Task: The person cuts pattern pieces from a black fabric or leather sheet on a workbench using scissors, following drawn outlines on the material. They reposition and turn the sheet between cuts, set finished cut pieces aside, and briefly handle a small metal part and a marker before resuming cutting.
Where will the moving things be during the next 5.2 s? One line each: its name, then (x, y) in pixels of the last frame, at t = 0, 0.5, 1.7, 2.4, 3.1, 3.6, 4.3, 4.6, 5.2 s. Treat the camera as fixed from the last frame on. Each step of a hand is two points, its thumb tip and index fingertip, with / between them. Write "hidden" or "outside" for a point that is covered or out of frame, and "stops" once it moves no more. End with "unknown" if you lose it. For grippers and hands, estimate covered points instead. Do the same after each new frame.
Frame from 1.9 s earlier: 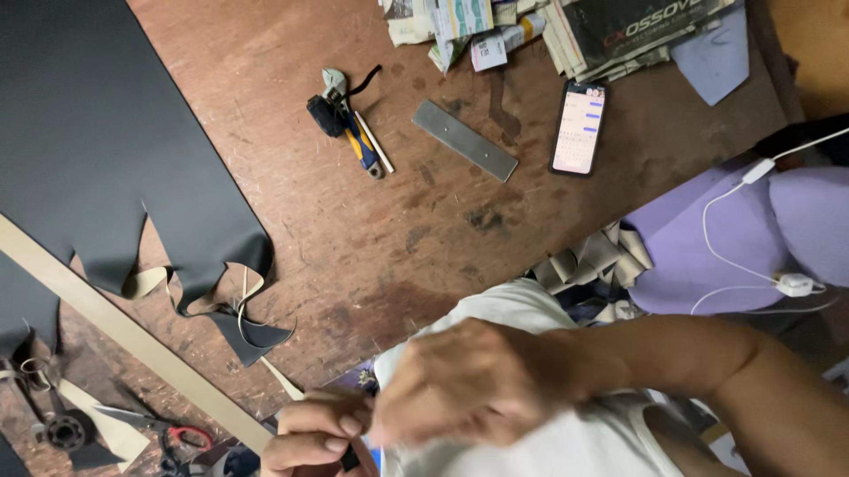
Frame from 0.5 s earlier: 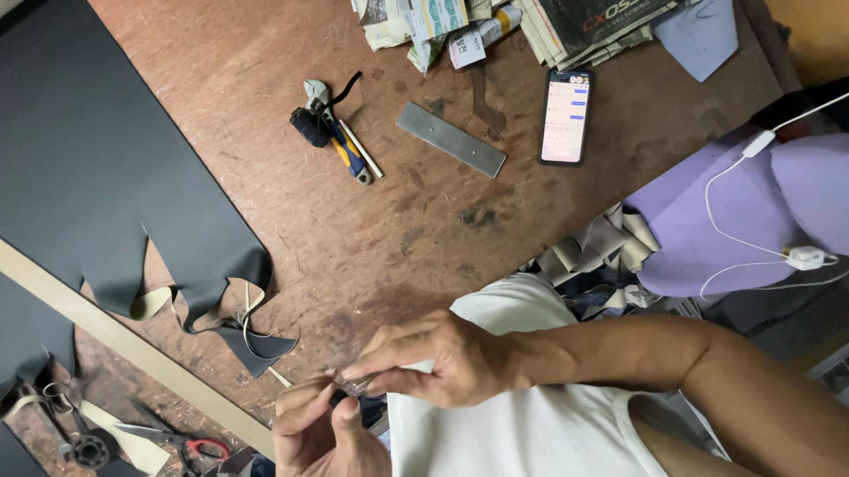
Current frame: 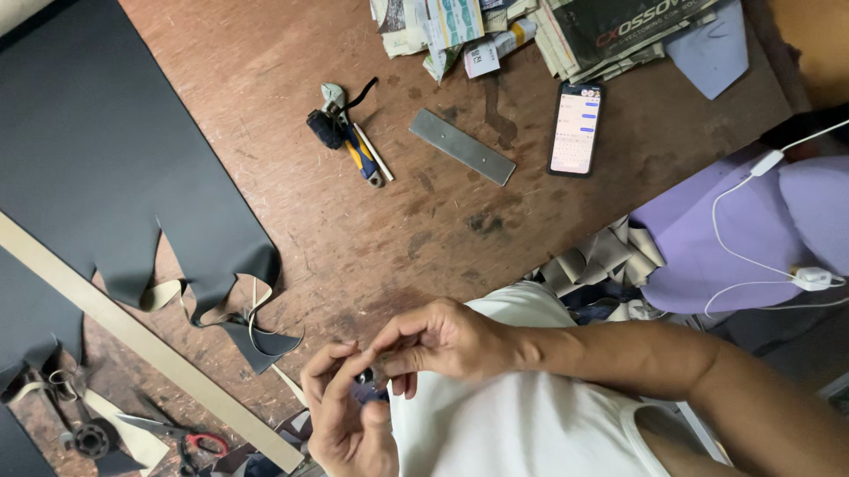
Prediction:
small metal part: (370, 379) (399, 392) (434, 203) hidden hidden hidden hidden hidden hidden
red and black handled scissors: (174, 433) (174, 433) (174, 433) (174, 433) (174, 433) (174, 411) (176, 434) stops
left hand: (377, 385)/(370, 359) (408, 395)/(398, 377) (330, 438)/(374, 445) outside outside outside outside outside outside
right hand: (392, 370)/(370, 364) (412, 375)/(401, 396) (370, 234)/(359, 229) (216, 414)/(207, 412) (196, 418)/(184, 385) (186, 405)/(178, 389) (67, 468)/(71, 453) outside outside/(33, 476)

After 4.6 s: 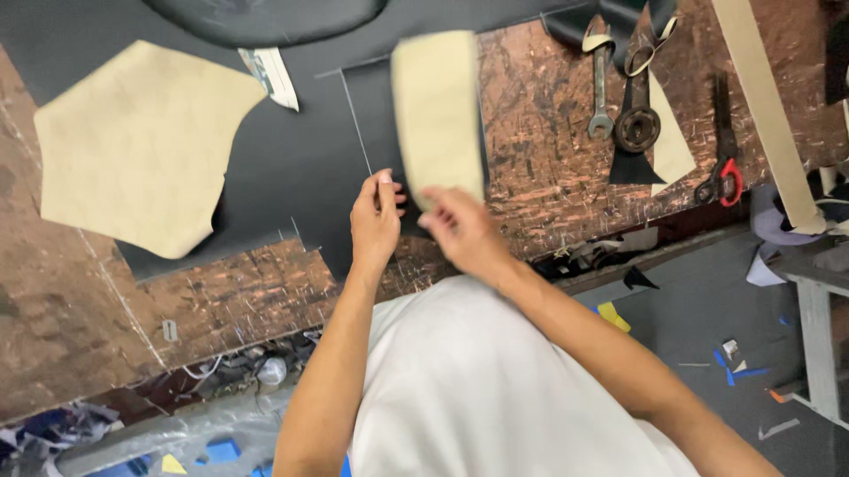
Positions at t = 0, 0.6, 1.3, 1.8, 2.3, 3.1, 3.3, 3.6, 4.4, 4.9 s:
U-shaped black leather piece with beige backing: (438, 133) (408, 152) (437, 191) (431, 193) (433, 194) (500, 146) stops
left hand: (387, 178)/(391, 172) (403, 186)/(368, 173) (434, 224)/(421, 227) (422, 224)/(416, 236) (411, 198)/(378, 186) (470, 128)/(458, 104) (467, 136)/(450, 106) stops
right hand: (430, 219)/(430, 192) (453, 203)/(462, 181) (501, 224)/(509, 209) (484, 251)/(482, 218) (492, 241)/(502, 207) (544, 225)/(569, 193) (520, 245)/(546, 208) (523, 246)/(548, 208) (521, 249)/(534, 211) (521, 249)/(532, 212)

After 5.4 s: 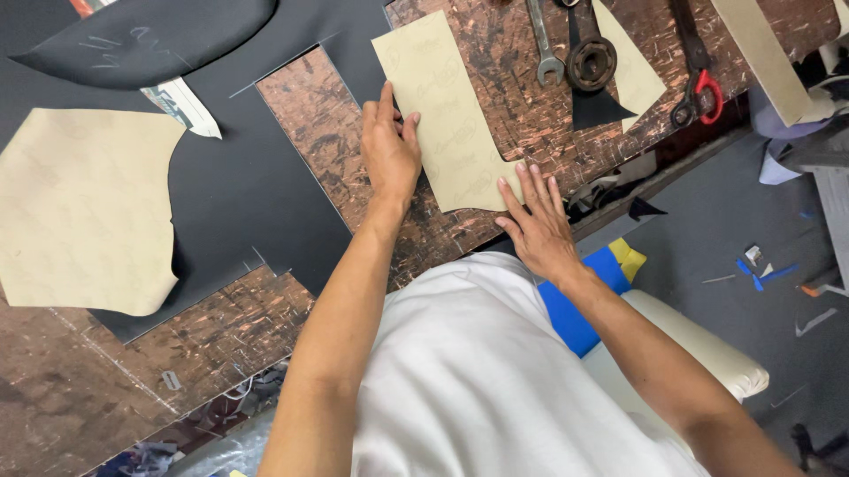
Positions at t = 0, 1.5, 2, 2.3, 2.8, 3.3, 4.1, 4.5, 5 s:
round metal ball bearing: (590, 64) (590, 64) (590, 64) (590, 64) (594, 64) (447, 97) stops
left hand: (416, 118)/(387, 82) (415, 119)/(386, 80) (448, 165)/(416, 99) (451, 165)/(416, 95) (450, 167)/(417, 94) (451, 171)/(414, 91) (499, 184)/(495, 173) (517, 179)/(495, 173) (519, 177)/(506, 169)
right hand: (500, 220)/(500, 180) (502, 217)/(502, 177) (507, 209)/(507, 174) (564, 103)/(594, 53) (572, 90)/(605, 34) (439, 131)/(441, 64) (669, 92)/(690, 58) (683, 106)/(707, 80) (694, 117)/(718, 52)

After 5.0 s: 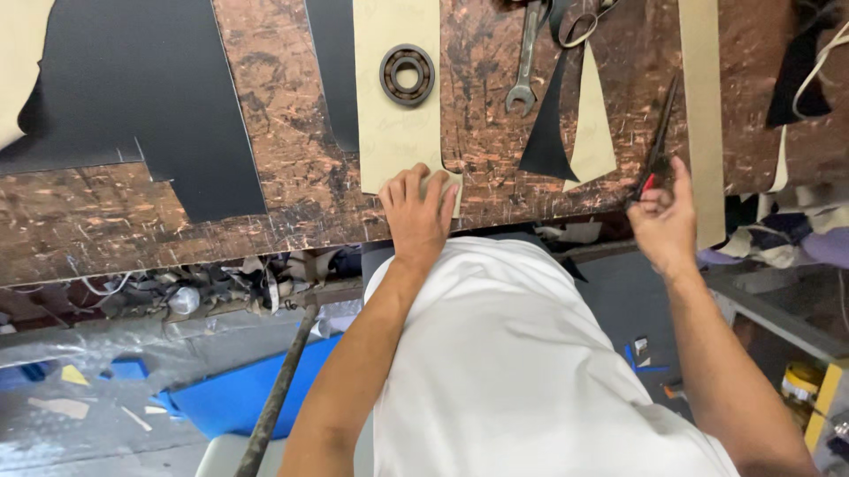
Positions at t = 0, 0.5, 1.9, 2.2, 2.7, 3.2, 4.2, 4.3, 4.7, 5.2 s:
red and black handled scissors: (654, 156) (519, 223) (513, 224) (519, 223) (523, 221) (523, 213) (522, 217) (521, 218) (519, 228) (513, 228)
left hand: (454, 191)/(444, 176) (452, 196)/(454, 179) (451, 195)/(454, 180) (451, 195)/(455, 179) (452, 197)/(455, 180) (454, 190)/(444, 183) (454, 189)/(441, 177) (454, 189)/(441, 177) (442, 187)/(440, 175) (436, 191)/(437, 173)
right hand: (632, 207)/(675, 158) (513, 276)/(528, 251) (522, 277)/(529, 264) (526, 272)/(534, 255) (531, 270)/(539, 252) (546, 254)/(537, 242) (534, 258)/(537, 241) (532, 260)/(535, 243) (521, 267)/(523, 250) (515, 268)/(519, 252)

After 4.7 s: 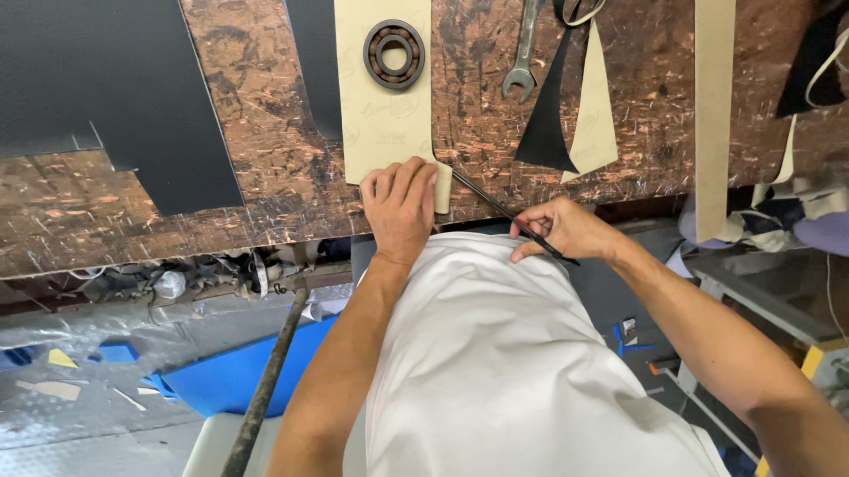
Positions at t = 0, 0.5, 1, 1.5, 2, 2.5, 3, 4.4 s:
red and black handled scissors: (513, 220) (507, 220) (499, 226) (479, 240) (451, 244) (435, 247) (433, 240) (482, 242)
left hand: (433, 177)/(430, 165) (426, 181)/(427, 162) (425, 182)/(428, 160) (421, 182)/(425, 159) (415, 179)/(424, 154) (409, 180)/(425, 151) stops
right hand: (515, 260)/(518, 241) (508, 262)/(513, 244) (498, 269)/(505, 254) (468, 279)/(479, 270) (433, 282)/(446, 274) (410, 277)/(427, 270) (404, 275)/(423, 268) (442, 259)/(456, 257)

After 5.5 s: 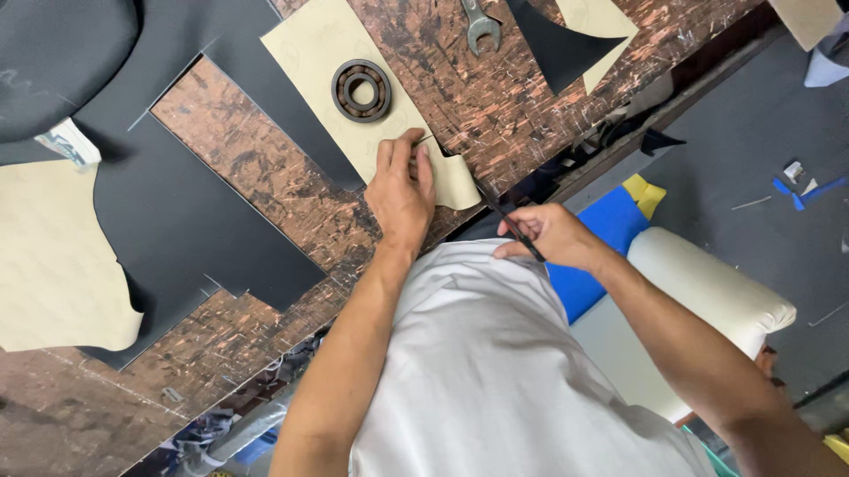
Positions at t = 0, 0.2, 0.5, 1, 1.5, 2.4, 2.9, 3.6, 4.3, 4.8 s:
red and black handled scissors: (497, 209) (490, 209) (485, 209) (507, 188) (510, 238) (520, 244) (518, 213) (504, 192) (504, 180) (507, 179)
left hand: (422, 147)/(421, 134) (422, 145)/(420, 134) (423, 143)/(421, 133) (424, 147)/(421, 132) (421, 171)/(434, 153) (422, 184)/(441, 172) (414, 187)/(409, 173) (415, 179)/(406, 169) stops
right hand: (498, 256)/(505, 240) (483, 252)/(496, 235) (469, 248)/(487, 237) (482, 230)/(495, 223) (521, 291)/(522, 273) (542, 292)/(538, 273) (550, 253)/(544, 238) (537, 226)/(537, 206) (540, 214)/(539, 192) (541, 214)/(539, 189)

